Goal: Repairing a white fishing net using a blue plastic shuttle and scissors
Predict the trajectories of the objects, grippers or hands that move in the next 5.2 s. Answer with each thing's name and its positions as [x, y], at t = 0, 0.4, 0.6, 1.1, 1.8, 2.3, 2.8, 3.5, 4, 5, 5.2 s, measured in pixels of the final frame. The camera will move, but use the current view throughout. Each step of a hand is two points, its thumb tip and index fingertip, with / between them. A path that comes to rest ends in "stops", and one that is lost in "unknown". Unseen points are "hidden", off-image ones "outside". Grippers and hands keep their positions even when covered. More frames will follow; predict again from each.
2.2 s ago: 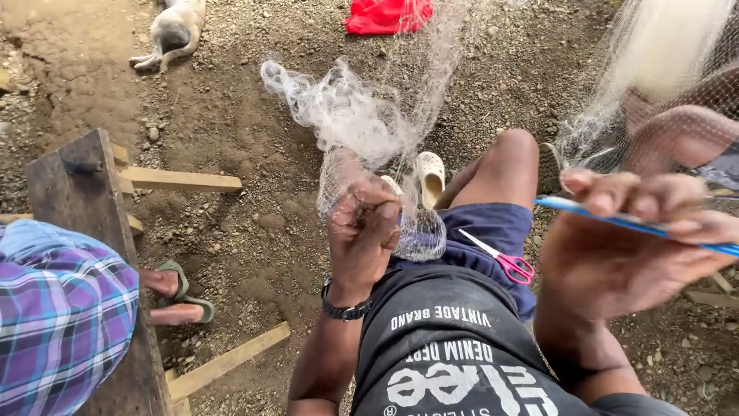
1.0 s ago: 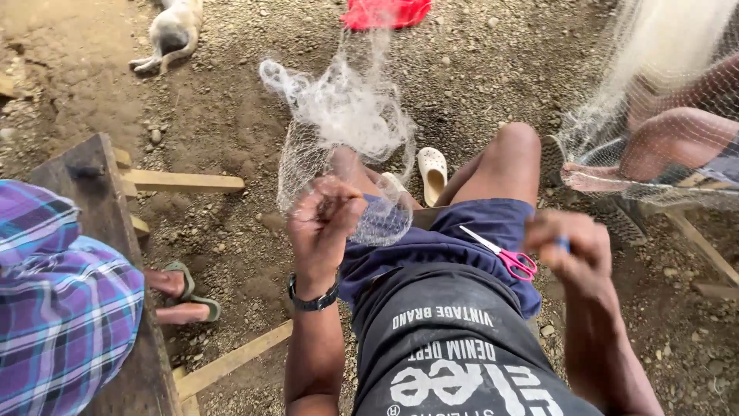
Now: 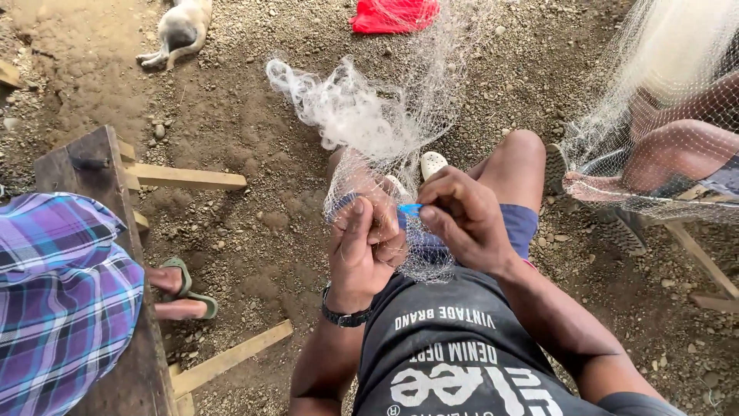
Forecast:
blue plastic netting shuttle: [416, 210] [525, 240] [629, 228] [518, 287] [458, 316] [430, 294] [421, 290] [440, 318] [358, 398] [413, 208] [405, 221]
white fishing net: [379, 144] [372, 141] [351, 142] [346, 138] [366, 139] [365, 133] [370, 133] [351, 138] [366, 137] [378, 141] [387, 138]
left hand: [362, 199]/[390, 231] [385, 212]/[386, 206] [358, 202]/[367, 196] [347, 181]/[358, 178] [369, 185]/[382, 184] [382, 168]/[392, 166] [389, 167]/[399, 164] [369, 193]/[367, 182] [401, 222]/[397, 198] [417, 216]/[419, 208] [416, 216]/[418, 212]
right hand: [421, 210]/[419, 204] [513, 229]/[489, 208] [731, 245]/[703, 224] [506, 282]/[486, 273] [454, 312]/[435, 305] [437, 288]/[433, 285] [426, 287]/[439, 286] [438, 312]/[421, 291] outside/[327, 356] [428, 224]/[437, 193] [410, 227]/[408, 202]

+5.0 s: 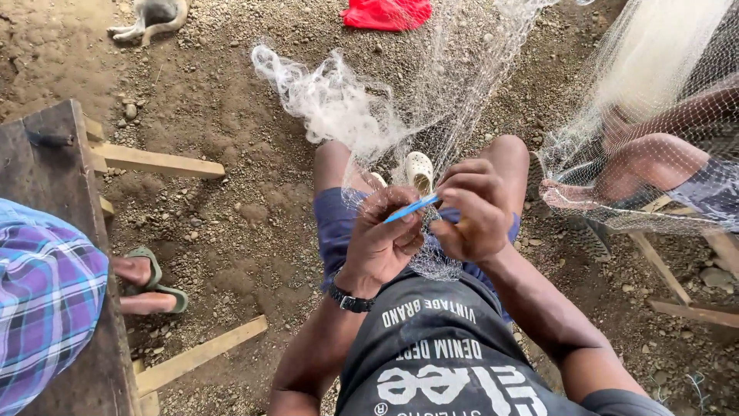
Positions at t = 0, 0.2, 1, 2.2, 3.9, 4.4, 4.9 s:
blue plastic netting shuttle: [416, 207] [408, 219] [572, 261] [547, 227] hidden [631, 238] [672, 222]
white fishing net: [381, 136] [390, 133] [361, 137] [369, 140] [363, 140] [361, 140] [377, 131]
left hand: [416, 215]/[419, 207] [416, 215]/[418, 211] [369, 211]/[378, 187] [379, 192]/[393, 184] [382, 209]/[385, 202] [386, 216]/[383, 206] [406, 195]/[406, 186]
right hand: [430, 224]/[440, 193] [412, 226]/[411, 200] [551, 266]/[545, 246] [565, 235]/[521, 198] [700, 282]/[706, 302] [608, 241]/[583, 218] [618, 182]/[604, 183]

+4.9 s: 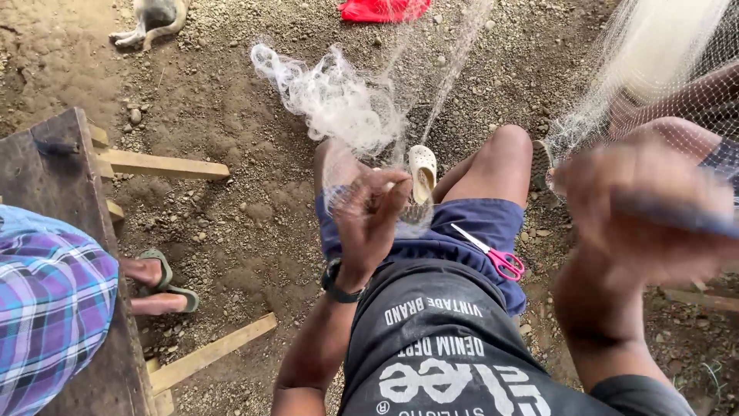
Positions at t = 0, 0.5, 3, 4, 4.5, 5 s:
blue plastic netting shuttle: [670, 216] [434, 184] [714, 53] [579, 138] [604, 314] [363, 366]
left hand: [400, 194]/[401, 184] [393, 207]/[406, 212] [402, 204]/[397, 194] [367, 200]/[364, 196] [375, 203]/[377, 201] [369, 210]/[370, 208]
right hand: [614, 176]/[599, 177] [442, 186]/[439, 164] [633, 29]/[636, 40] [546, 137]/[541, 127] [589, 318]/[534, 334] [391, 366]/[355, 335]

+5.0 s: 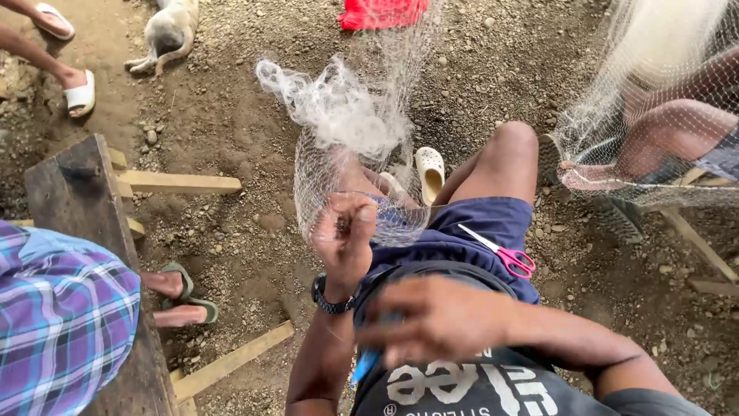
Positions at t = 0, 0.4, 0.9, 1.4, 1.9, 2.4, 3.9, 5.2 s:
blue plastic netting shuttle: [366, 362] [398, 187] [377, 215] [428, 315] [537, 247] [589, 315] [466, 152] [403, 179]
left hand: [368, 210]/[370, 209] [356, 207]/[362, 207] [378, 205]/[381, 202] [376, 212]/[382, 205] [370, 229]/[370, 208] [376, 229]/[367, 214] [378, 220]/[368, 228] [410, 194]/[405, 178]
right hand: [392, 360]/[358, 333] [409, 181]/[408, 170] [397, 217]/[389, 190] [422, 321]/[442, 296] [522, 259]/[515, 233] [585, 318]/[540, 287] [480, 146]/[468, 135] [414, 181]/[430, 171]

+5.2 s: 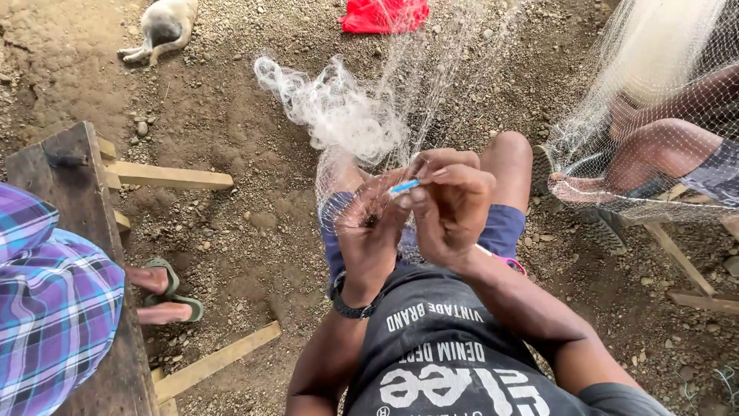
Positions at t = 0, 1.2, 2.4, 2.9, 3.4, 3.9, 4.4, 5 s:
blue plastic netting shuttle: [406, 186] [403, 167] hidden [577, 274] [410, 351] [465, 242] [506, 280] [502, 265]
white fishing net: [369, 139] [361, 141] [353, 146] [377, 149] [376, 143] [378, 142] [380, 124] [384, 133]
left hand: [411, 201]/[406, 185] [410, 194]/[402, 182] [365, 192]/[380, 181] [378, 239]/[392, 224] [410, 206]/[419, 212] [396, 213]/[414, 219] [405, 157]/[408, 136] [409, 177]/[415, 173]
right hand: [417, 188]/[434, 179] [419, 226]/[410, 228] unknown

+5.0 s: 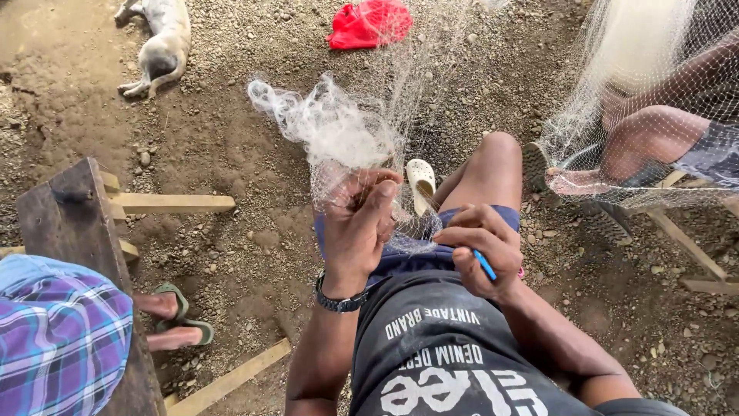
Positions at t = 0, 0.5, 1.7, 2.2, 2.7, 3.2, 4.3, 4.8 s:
blue plastic netting shuttle: [484, 265] [668, 188] [461, 295] [452, 294] [450, 294] [441, 295] [437, 372] [454, 167]
white fishing net: [360, 146] [335, 157] [362, 153] [361, 151] [364, 153] [368, 153] [342, 159] [349, 159]
left hand: [388, 185]/[395, 181] [342, 209]/[341, 205] [380, 194]/[393, 191] [381, 193]/[394, 188] [398, 201]/[410, 198] [401, 194]/[412, 191] [381, 225]/[389, 220] [389, 227]/[391, 221]
right hand: [460, 250]/[437, 238] [630, 151]/[599, 176] [458, 288]/[440, 284] [454, 283]/[435, 281] [452, 284]/[434, 283] [449, 287]/[427, 282] [426, 357]/[393, 349] [465, 154]/[464, 135]

